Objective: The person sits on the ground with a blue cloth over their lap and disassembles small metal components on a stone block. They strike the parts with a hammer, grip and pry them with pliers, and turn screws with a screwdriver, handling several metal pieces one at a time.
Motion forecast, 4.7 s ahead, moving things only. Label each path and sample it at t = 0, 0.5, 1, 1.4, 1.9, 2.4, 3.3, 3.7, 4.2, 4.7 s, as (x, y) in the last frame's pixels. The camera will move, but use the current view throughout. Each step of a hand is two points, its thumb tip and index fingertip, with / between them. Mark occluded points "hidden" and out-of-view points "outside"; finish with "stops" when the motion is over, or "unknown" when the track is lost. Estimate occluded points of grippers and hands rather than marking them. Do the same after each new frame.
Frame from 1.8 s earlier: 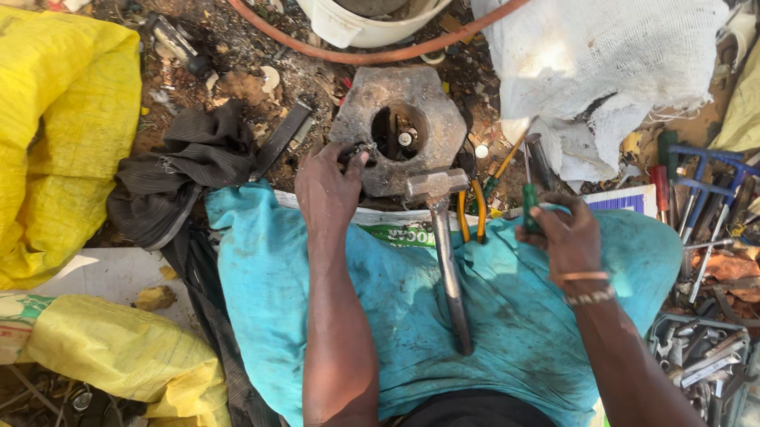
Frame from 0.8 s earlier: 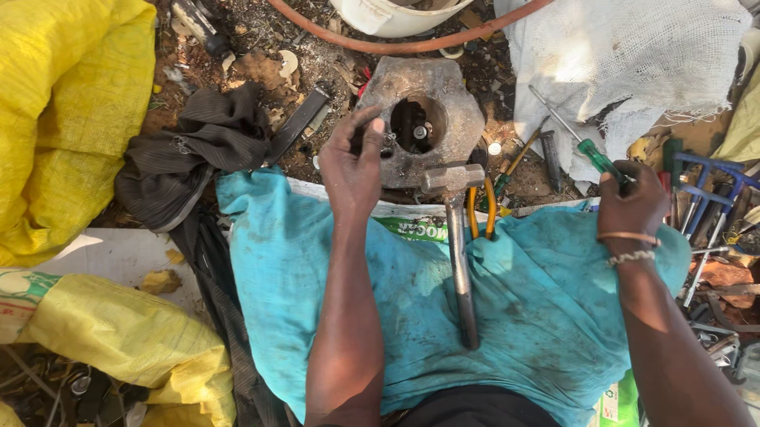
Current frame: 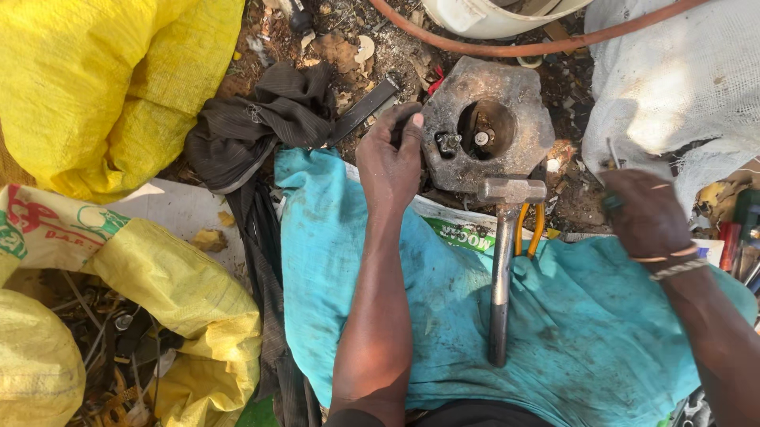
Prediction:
green screwdriver with yellow shaft: (613, 202) (547, 108) (508, 92) (495, 79) (482, 72) (444, 64) (473, 60) (488, 69) (500, 68) (497, 59)
small metal component body: (446, 144) (452, 154) (457, 152) (456, 150) (458, 153) (460, 156) hidden hidden (450, 145) (451, 143)
left hand: (416, 120)/(415, 108) (451, 163)/(466, 119) (453, 162)/(465, 121) (457, 161)/(465, 120) (458, 163)/(466, 112) (457, 168)/(464, 116) (479, 113)/(483, 83) (486, 115)/(456, 100) (437, 144)/(453, 120) (440, 149)/(453, 123)
right hand: (604, 202)/(603, 182) (585, 124)/(627, 92) (535, 103)/(578, 59) (524, 90)/(555, 44) (564, 12)/(541, 63) outside/(528, 68) (522, 65)/(502, 42) (468, 97)/(496, 55) (472, 93)/(490, 71) (478, 94)/(487, 67)

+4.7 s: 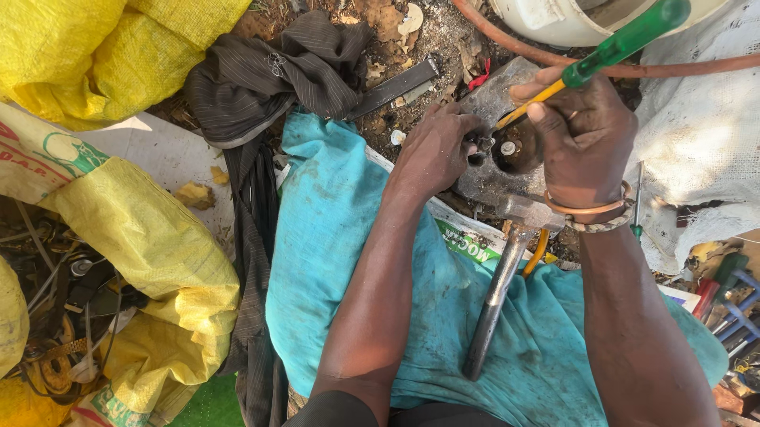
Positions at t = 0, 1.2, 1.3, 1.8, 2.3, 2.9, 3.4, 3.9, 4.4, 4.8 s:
green screwdriver with yellow shaft: (574, 77) (578, 67) (601, 76) (622, 105) (597, 111) (600, 115) (594, 133) (599, 182) (602, 186) (584, 207)
small metal component body: (477, 148) (477, 150) (477, 150) (478, 151) hidden hidden hidden (482, 155) (486, 154) (487, 164)
left hand: (464, 151)/(484, 127) (472, 144)/(483, 132) (471, 143)/(483, 134) (480, 124)/(478, 119) (504, 140)/(499, 136) (510, 152)/(511, 137) (512, 163)/(518, 148) (475, 168)/(496, 129) (482, 168)/(493, 137) (478, 176)/(491, 147)
right hand: (527, 106)/(545, 79) (529, 94)/(570, 50) (545, 99)/(592, 56) (561, 119)/(612, 92) (542, 125)/(585, 98) (542, 130)/(584, 105) (548, 144)/(594, 111) (632, 195)/(664, 183) (604, 193)/(607, 182) (594, 238)/(589, 207)

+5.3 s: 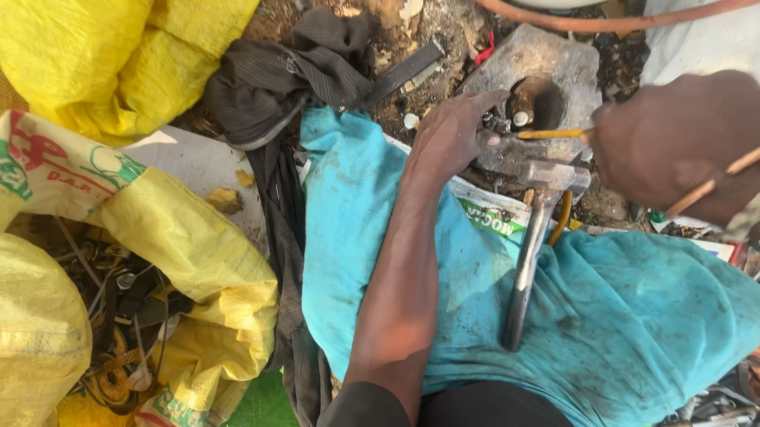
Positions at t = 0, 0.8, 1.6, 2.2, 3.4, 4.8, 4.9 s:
green screwdriver with yellow shaft: (584, 133) (579, 124) (585, 119) (593, 122) (602, 126) (594, 112) (598, 107)
left hand: (501, 140)/(512, 94) (542, 143)/(543, 124) (531, 143)/(526, 119) (540, 141)/(541, 118) (483, 131)/(492, 97) (485, 132)/(493, 104) (485, 132)/(492, 103)
right hand: (602, 166)/(625, 146) (548, 130)/(572, 115) (550, 121)/(602, 74) (605, 134)/(627, 111) (619, 135)/(639, 120) (542, 122)/(567, 98) (547, 125)/(575, 94)

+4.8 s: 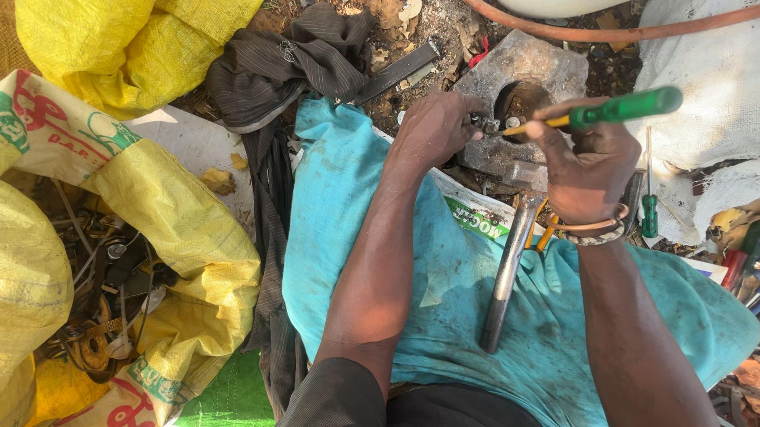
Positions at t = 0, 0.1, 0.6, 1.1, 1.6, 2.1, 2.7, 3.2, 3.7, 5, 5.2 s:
green screwdriver with yellow shaft: (578, 117) (582, 112) (565, 121) (616, 108) (657, 163) (651, 167) (641, 138) (562, 140) (569, 148) (581, 157) (597, 157)
small metal cap with stem: hidden hidden hidden hidden hidden hidden hidden (519, 129) (532, 142) (544, 137) (553, 142)
left hand: (479, 137)/(488, 109) (479, 137)/(488, 109) (478, 138)/(486, 109) (479, 145)/(489, 104) (478, 147)/(490, 113) (478, 146)/(487, 117) (492, 142)/(499, 107) (523, 151)/(536, 114) (527, 160)/(558, 119) (534, 126)/(541, 162) (536, 127)/(541, 159)
right hand: (529, 124)/(553, 102) (532, 128)/(561, 99) (524, 127)/(549, 98) (562, 121)/(599, 87) (591, 177)/(630, 153) (588, 178)/(619, 165) (580, 138)/(617, 133) (561, 139)/(543, 144) (560, 148)/(539, 148) (548, 152)/(569, 138) (565, 149)/(575, 142)

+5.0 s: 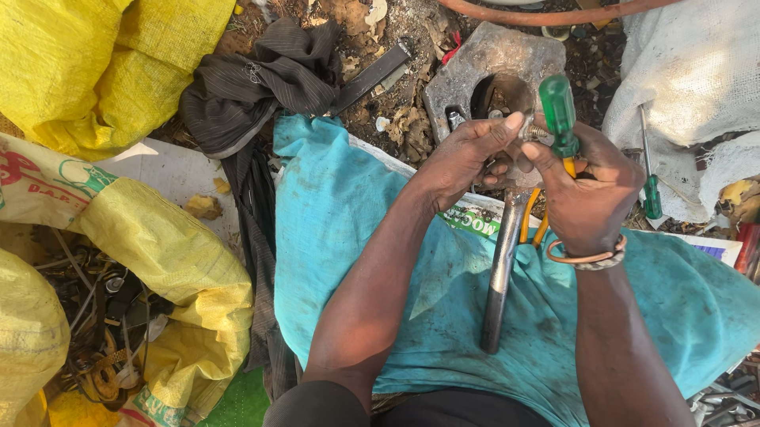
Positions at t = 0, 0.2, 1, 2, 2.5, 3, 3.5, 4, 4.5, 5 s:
green screwdriver with yellow shaft: (565, 146) (582, 144) (574, 149) (641, 178) (641, 179) (625, 183) (617, 180) (671, 169) (650, 194) (604, 226)
small metal cap with stem: (526, 128) (535, 132) (533, 142) (595, 186) (571, 157) (562, 158) (561, 158) (601, 148) (582, 183) (552, 220)
left hand: (514, 117)/(526, 153) (516, 119)/(527, 149) (520, 124)/(519, 163) (556, 216)/(568, 164) (553, 173)/(555, 141) (537, 173)/(547, 141) (549, 169)/(552, 145) (517, 165)/(514, 148) (196, 289)/(163, 277) (531, 226)/(531, 207)
right hand: (530, 144)/(551, 127) (547, 139)/(558, 130) (541, 148)/(539, 128) (603, 182)/(589, 175) (583, 169)/(586, 160) (576, 169)/(580, 162) (566, 169)/(563, 161) (606, 166)/(613, 140) (573, 201)/(589, 166) (536, 230)/(554, 198)

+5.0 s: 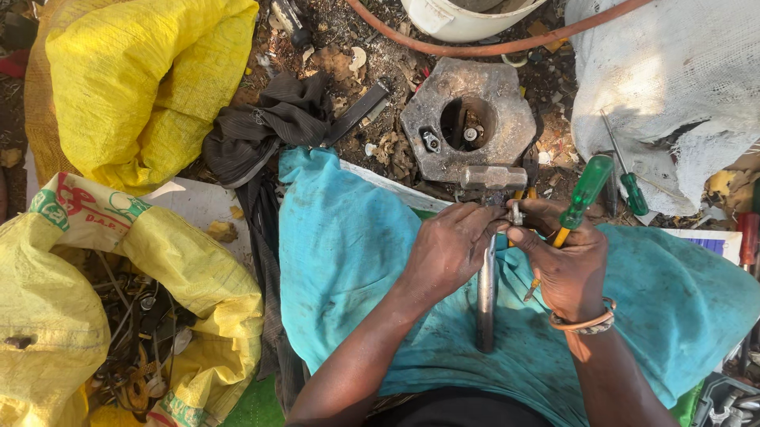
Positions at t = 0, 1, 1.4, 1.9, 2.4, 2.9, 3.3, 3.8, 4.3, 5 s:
green screwdriver with yellow shaft: (570, 219) (579, 170) (618, 158) (588, 157) stops
small metal component body: (430, 140) (430, 140) (430, 140) (430, 140) (431, 146) (489, 134) (471, 140) (442, 159) (459, 158) (464, 152)
small metal cap with stem: (514, 215) (453, 116) (436, 88) (450, 92) stops
left hand: (503, 225)/(503, 208) (403, 125)/(399, 113) (425, 94)/(423, 87) (428, 103)/(425, 88) (425, 162)/(429, 136) (479, 146)/(480, 130) (461, 105)/(490, 138) (400, 79)/(409, 111) (411, 84)/(406, 101) (416, 88)/(406, 104)
right hand: (513, 231)/(527, 200) (555, 177)/(563, 162) (591, 155)/(594, 153) (572, 159)/(593, 143) (588, 156)/(599, 145) (498, 161)/(503, 135) (475, 157)/(485, 137) (467, 156)/(469, 141) (470, 163)/(472, 151) (480, 162)/(484, 145)

